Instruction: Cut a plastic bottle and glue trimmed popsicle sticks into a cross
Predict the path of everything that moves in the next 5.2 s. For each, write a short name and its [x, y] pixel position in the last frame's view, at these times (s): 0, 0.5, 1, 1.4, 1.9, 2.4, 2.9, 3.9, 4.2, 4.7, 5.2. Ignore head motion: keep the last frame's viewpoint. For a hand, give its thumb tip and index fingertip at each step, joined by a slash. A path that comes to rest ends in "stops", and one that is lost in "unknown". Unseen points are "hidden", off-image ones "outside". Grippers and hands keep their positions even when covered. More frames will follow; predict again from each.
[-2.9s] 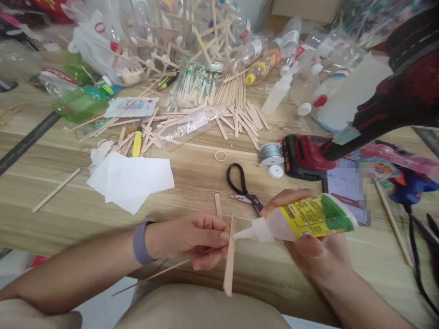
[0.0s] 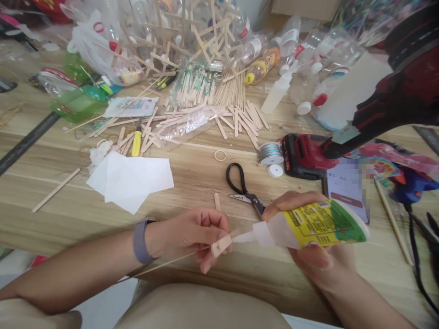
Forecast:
glue bottle with yellow-green label: [307, 226] [310, 225] [310, 225] [309, 225] [308, 225] [308, 222] [308, 220] [305, 221] [303, 219] [301, 194] [278, 175]
thin skewer with popsicle stick attached: [224, 243] [234, 245] [234, 245] [234, 244] [235, 244] [235, 243] [228, 245] [225, 229] [224, 233] [230, 239] [230, 237]
left hand: [235, 233]/[220, 244] [235, 234]/[229, 252] [236, 236]/[229, 253] [236, 234]/[229, 247] [237, 237]/[229, 250] [236, 231]/[231, 249] [234, 231]/[220, 252] [237, 236]/[224, 246] [237, 241]/[222, 244] [236, 233]/[219, 236] [234, 232]/[221, 237]
right hand: [318, 265]/[282, 210] [316, 260]/[282, 208] [314, 262]/[281, 209] [312, 263]/[280, 209] [305, 259]/[279, 208] [312, 255]/[282, 205] [309, 253]/[282, 204] [306, 251]/[280, 206] [305, 249]/[281, 204] [328, 197]/[288, 177] [283, 152]/[268, 158]

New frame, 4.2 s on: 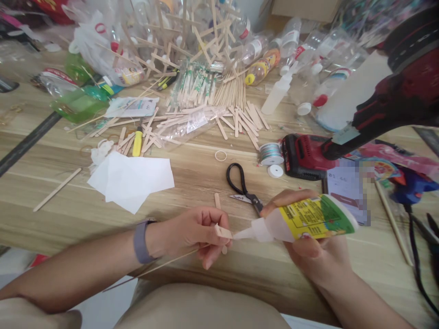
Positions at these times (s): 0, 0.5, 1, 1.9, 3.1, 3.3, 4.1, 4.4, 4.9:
glue bottle with yellow-green label: [303, 219] [301, 194] [278, 175] [243, 142] stops
thin skewer with popsicle stick attached: [224, 233] [230, 238] [230, 237] [205, 202] [224, 205] [225, 206] [227, 206] [229, 212] [222, 215]
flat wooden popsicle stick: [217, 202] [217, 202] [217, 202] [217, 202] [233, 186] [230, 188] [229, 199] [227, 203] [225, 209]
left hand: [237, 240]/[222, 243] [236, 232]/[219, 236] [234, 232]/[221, 236] [212, 204]/[205, 213] [228, 206]/[220, 219] [230, 209]/[221, 219] [231, 205]/[221, 219] [231, 208]/[221, 219] [232, 217]/[221, 228]
right hand: [305, 249]/[281, 204] [327, 197]/[288, 177] [283, 153]/[268, 158] [262, 149]/[261, 161] [242, 196]/[237, 188] [239, 199]/[241, 208] [236, 213]/[238, 217] [236, 217]/[235, 222] [235, 234]/[227, 234]

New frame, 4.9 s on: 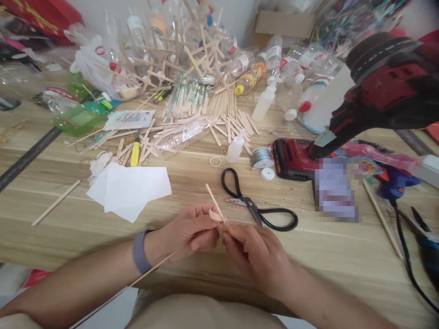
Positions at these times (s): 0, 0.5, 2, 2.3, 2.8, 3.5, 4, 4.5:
thin skewer with popsicle stick attached: [217, 218] [219, 225] [213, 229] [215, 217] [217, 221] [215, 227] [217, 225] [217, 225]
flat wooden popsicle stick: [220, 212] [221, 216] [225, 245] [229, 233] [229, 235] [225, 240] [228, 242] [229, 238]
left hand: [226, 219]/[217, 230] [228, 222]/[220, 231] [227, 236]/[221, 240] [227, 221]/[220, 238] [228, 226]/[225, 247] [228, 231]/[220, 250] [231, 230]/[224, 250] [232, 227]/[224, 246]
right hand: [229, 236]/[222, 236] [231, 240]/[221, 237] [227, 243]/[231, 248] [232, 227]/[230, 226] [229, 229]/[232, 231] [226, 235]/[227, 237] [228, 232]/[234, 232] [227, 227]/[231, 227]

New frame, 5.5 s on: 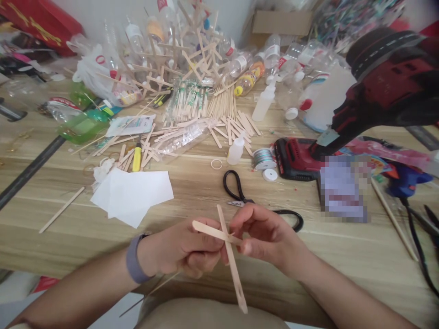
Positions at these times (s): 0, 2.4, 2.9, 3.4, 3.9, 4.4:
right hand: [241, 250]/[234, 231] [238, 217]/[221, 212] [233, 217]/[229, 223] [241, 223]/[247, 244] [244, 220]/[248, 243] [235, 223]/[226, 232]

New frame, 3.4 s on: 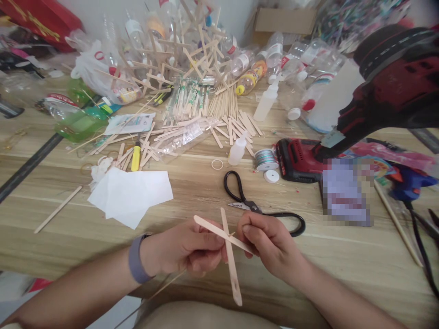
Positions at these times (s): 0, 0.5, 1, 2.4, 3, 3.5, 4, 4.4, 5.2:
flat wooden popsicle stick: [230, 253] [230, 254] [230, 251] [234, 261] [234, 260] [234, 259] [234, 248] [232, 253] [231, 260]
left hand: [228, 237]/[224, 261] [230, 238]/[226, 261] [227, 235]/[219, 260] [231, 247]/[231, 270] [233, 247]/[230, 273] [234, 245]/[228, 269] [232, 236]/[228, 259] [231, 240]/[231, 261] [231, 246]/[229, 266]
right hand: [243, 226]/[248, 249] [246, 223]/[249, 248] [237, 226]/[226, 235] [228, 247]/[240, 249] [228, 248]/[238, 248] [228, 245]/[238, 245] [228, 233]/[239, 238] [227, 238]/[238, 241] [226, 244]/[238, 246]

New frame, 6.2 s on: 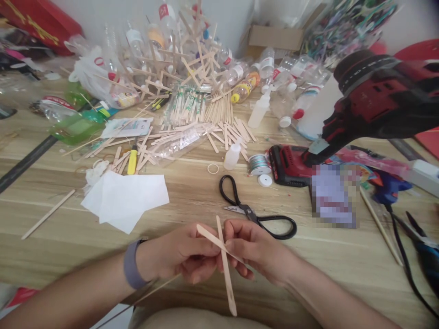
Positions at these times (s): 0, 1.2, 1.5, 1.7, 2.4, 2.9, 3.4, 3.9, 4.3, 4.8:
thin skewer with popsicle stick attached: [217, 241] [216, 234] [217, 236] [216, 236] [217, 237] [217, 238] [215, 229] [197, 208] [181, 184] [178, 184]
flat wooden popsicle stick: [225, 260] [225, 254] [226, 255] [226, 256] [227, 257] [226, 258] [222, 248] [202, 218] [192, 192] [188, 188]
black scissors: [248, 212] [248, 212] [248, 212] [248, 212] [248, 212] [248, 212] [248, 212] [253, 215] [274, 237] [247, 244]
left hand: [225, 245]/[222, 269] [225, 239]/[222, 261] [224, 241]/[221, 265] [223, 242]/[222, 267] [224, 242]/[224, 268] [225, 243]/[221, 269] [220, 235]/[209, 257] [202, 213]/[193, 238] [186, 184]/[185, 199] [183, 184]/[182, 200]
right hand: [220, 245]/[232, 247] [221, 238]/[231, 242] [222, 239]/[231, 244] [221, 240]/[230, 243] [220, 241]/[229, 246] [219, 243]/[230, 248] [247, 215]/[249, 221] [274, 226]/[268, 228] [301, 270]/[296, 280] [270, 276]/[269, 301]

